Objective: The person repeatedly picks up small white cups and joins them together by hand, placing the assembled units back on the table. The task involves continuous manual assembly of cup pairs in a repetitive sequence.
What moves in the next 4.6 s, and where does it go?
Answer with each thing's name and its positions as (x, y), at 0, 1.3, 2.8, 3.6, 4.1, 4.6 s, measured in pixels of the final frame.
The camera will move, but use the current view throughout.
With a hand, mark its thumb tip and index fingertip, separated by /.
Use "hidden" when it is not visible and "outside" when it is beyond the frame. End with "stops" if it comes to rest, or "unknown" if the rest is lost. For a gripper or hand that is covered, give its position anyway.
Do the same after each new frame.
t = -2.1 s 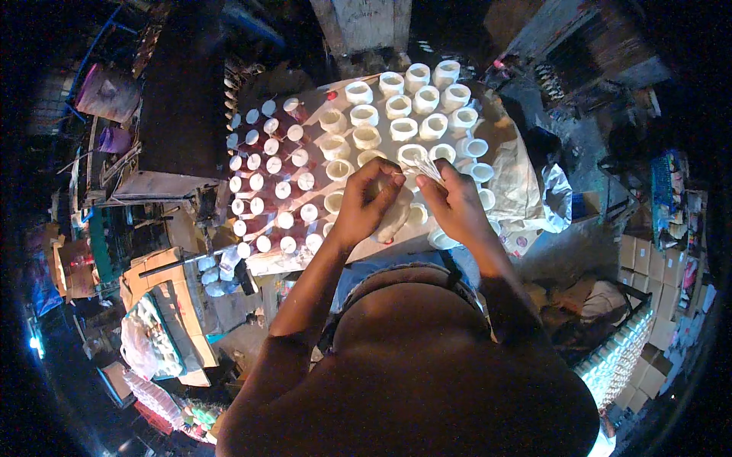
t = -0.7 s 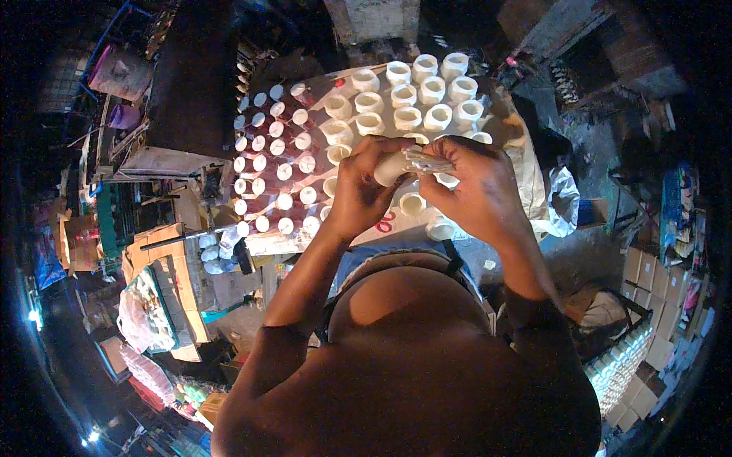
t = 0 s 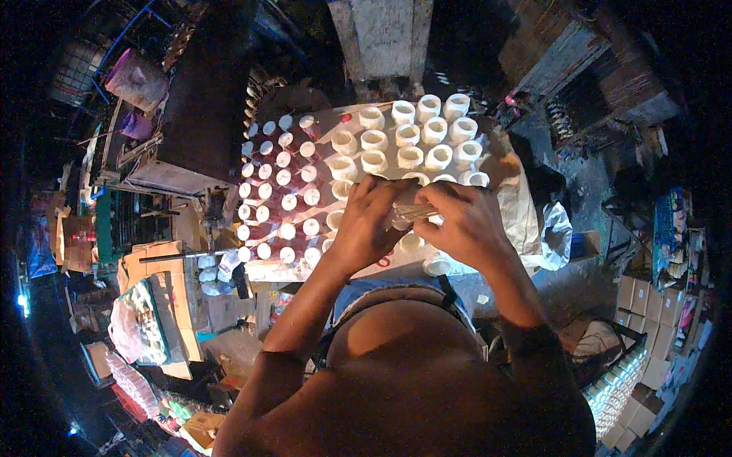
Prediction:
bundle of white wicks: (414, 211) (415, 182) (461, 166) (433, 166) (458, 163) (434, 165)
white cup-shaped rubber mold: (396, 207) (387, 193) (376, 220) (352, 208) (388, 228) (392, 228)
left hand: (404, 227)/(407, 182) (404, 212)/(375, 162) (367, 171)/(380, 188) (377, 192)/(364, 158) (398, 182)/(403, 183) (389, 180)/(398, 181)
right hand: (418, 221)/(422, 202) (402, 194)/(407, 178) (436, 176)/(433, 182) (424, 174)/(438, 161) (421, 171)/(421, 170) (412, 176)/(410, 168)

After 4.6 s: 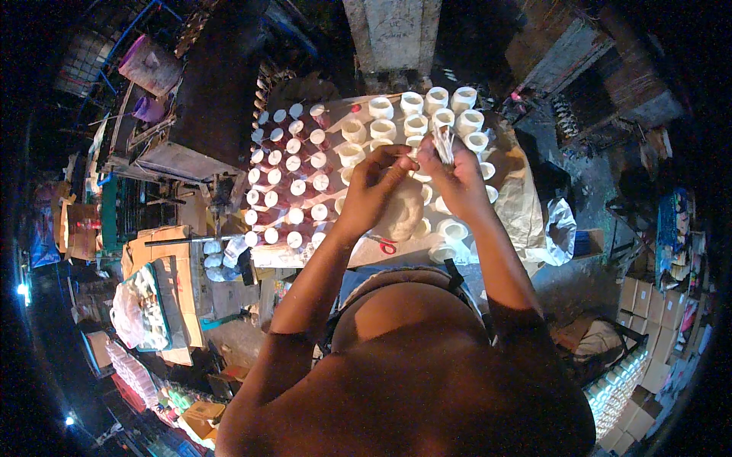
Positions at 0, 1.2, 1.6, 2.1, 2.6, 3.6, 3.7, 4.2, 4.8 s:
bundle of white wicks: (443, 145) (459, 166) (445, 170) (435, 175) (442, 161) (460, 150) (458, 156) (396, 169) (381, 164)
white cup-shaped rubber mold: (401, 207) (411, 187) (405, 188) (407, 184) (408, 181) (371, 170) (379, 168) (379, 164) (378, 162)
left hand: (399, 159)/(408, 162) (417, 184)/(411, 167) (416, 182)/(408, 168) (422, 210)/(412, 160) (419, 211)/(409, 161) (365, 154)/(380, 146) (373, 156)/(385, 148) (373, 152)/(389, 145) (363, 158)/(380, 148)
right hand: (422, 155)/(419, 148) (440, 175)/(444, 160) (433, 176)/(439, 161) (434, 186)/(434, 165) (426, 178)/(423, 174) (440, 152)/(446, 147) (436, 160)/(442, 155) (397, 174)/(393, 161) (386, 168)/(393, 163)

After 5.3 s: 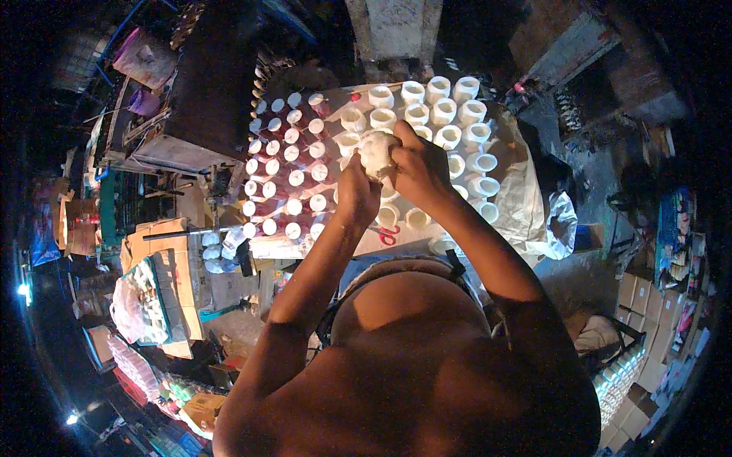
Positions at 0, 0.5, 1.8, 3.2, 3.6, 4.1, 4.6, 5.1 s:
bundle of white wicks: (389, 169) (404, 176) (418, 175) (418, 173) (387, 143) (351, 97) (358, 98) (391, 90)
white cup-shaped rubber mold: (377, 154) (384, 155) (389, 157) (378, 167) (366, 129) (340, 97) (342, 99) (346, 100)
left hand: (357, 151)/(375, 144) (361, 149)/(376, 144) (354, 144)/(365, 147) (364, 147)/(375, 148) (350, 144)/(368, 137) (336, 152)/(343, 143) (349, 146)/(355, 141) (348, 139)/(364, 140)
right hand: (388, 165)/(391, 156) (391, 166)/(395, 155) (391, 168)/(402, 154) (404, 180)/(406, 176) (366, 148)/(392, 137) (351, 101)/(353, 95) (357, 101)/(355, 93) (393, 94)/(388, 86)

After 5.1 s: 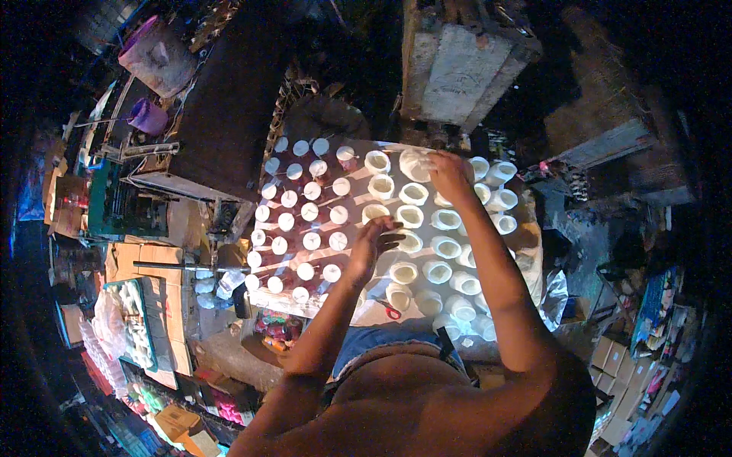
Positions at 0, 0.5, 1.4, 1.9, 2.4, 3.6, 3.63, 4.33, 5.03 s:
bundle of white wicks: (428, 163) (452, 247) (477, 266) (483, 281) (490, 297) (472, 290) (471, 289) (475, 282) (495, 239)
white cup-shaped rubber mold: (414, 165) (409, 268) (431, 310) (437, 313) (446, 303) (441, 293) (441, 293) (441, 292) (429, 283)
left hand: (378, 220)/(392, 220) (417, 238)/(419, 232) (446, 286)/(447, 280) (448, 305)/(450, 267) (453, 322)/(457, 287) (447, 310)/(456, 273) (448, 310)/(456, 273) (455, 307)/(452, 273) (418, 254)/(420, 238)
right hand: (429, 169)/(426, 158) (444, 256)/(455, 240) (465, 279)/(465, 269) (466, 289)/(466, 275) (478, 309)/(486, 293) (470, 302)/(476, 289) (468, 302)/(474, 288) (466, 292)/(477, 279) (487, 245)/(484, 239)

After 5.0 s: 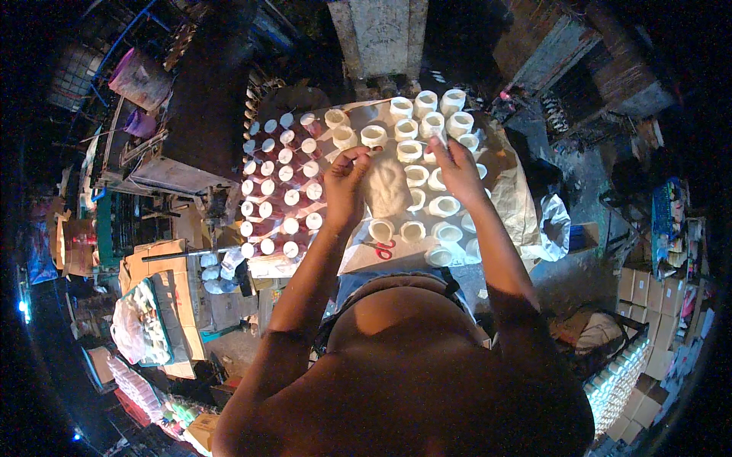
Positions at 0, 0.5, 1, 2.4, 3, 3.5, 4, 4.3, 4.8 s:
bundle of white wicks: (440, 137) (417, 164) (387, 173) (418, 184) (419, 179) (412, 182) (368, 98) (377, 97) (372, 140)
white cup-shaped rubber mold: (385, 187) (380, 169) (386, 172) (376, 171) (376, 175) (388, 166) (366, 104) (370, 113) (370, 113)
left hand: (365, 158)/(366, 149) (378, 163)/(391, 157) (364, 164)/(385, 156) (368, 163)/(348, 151) (349, 158)/(365, 159) (361, 164)/(371, 162) (337, 187)/(341, 183) (332, 196)/(335, 193) (344, 178)/(349, 178)
right hand: (430, 141)/(433, 144) (396, 175)/(403, 163) (396, 182)/(404, 175) (405, 196)/(403, 184) (403, 185)/(403, 186) (385, 174)/(406, 169) (371, 105)/(373, 97) (373, 114)/(377, 102) (375, 136)/(379, 135)

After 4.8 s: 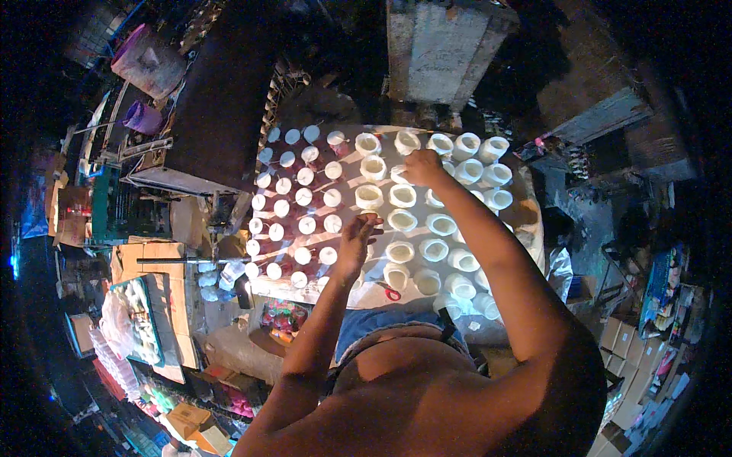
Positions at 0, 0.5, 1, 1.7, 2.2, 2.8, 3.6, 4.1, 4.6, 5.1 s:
bundle of white wicks: (403, 171) (423, 178) (440, 232) (456, 246) (462, 253) (469, 275) (443, 279) (475, 255) (526, 245) (550, 233)
white cup-shaped rubber mold: (401, 175) (404, 188) (408, 262) (421, 283) (423, 286) (433, 271) (430, 285) (415, 298) (393, 288) (408, 292)
left hand: (372, 220)/(376, 219) (369, 190)/(398, 196) (417, 233)/(424, 231) (441, 264)/(439, 260) (440, 272)/(441, 259) (442, 280)/(447, 248) (450, 293)/(453, 250) (439, 274)/(437, 265) (414, 255)/(412, 262) (424, 262)/(419, 266)
right hand: (407, 169)/(412, 168) (422, 190)/(423, 183) (440, 240)/(445, 236) (449, 255)/(454, 254) (454, 266)/(455, 257) (461, 285)/(468, 268) (448, 283)/(453, 271) (457, 267)/(459, 257) (505, 252)/(502, 244) (526, 220)/(517, 224)

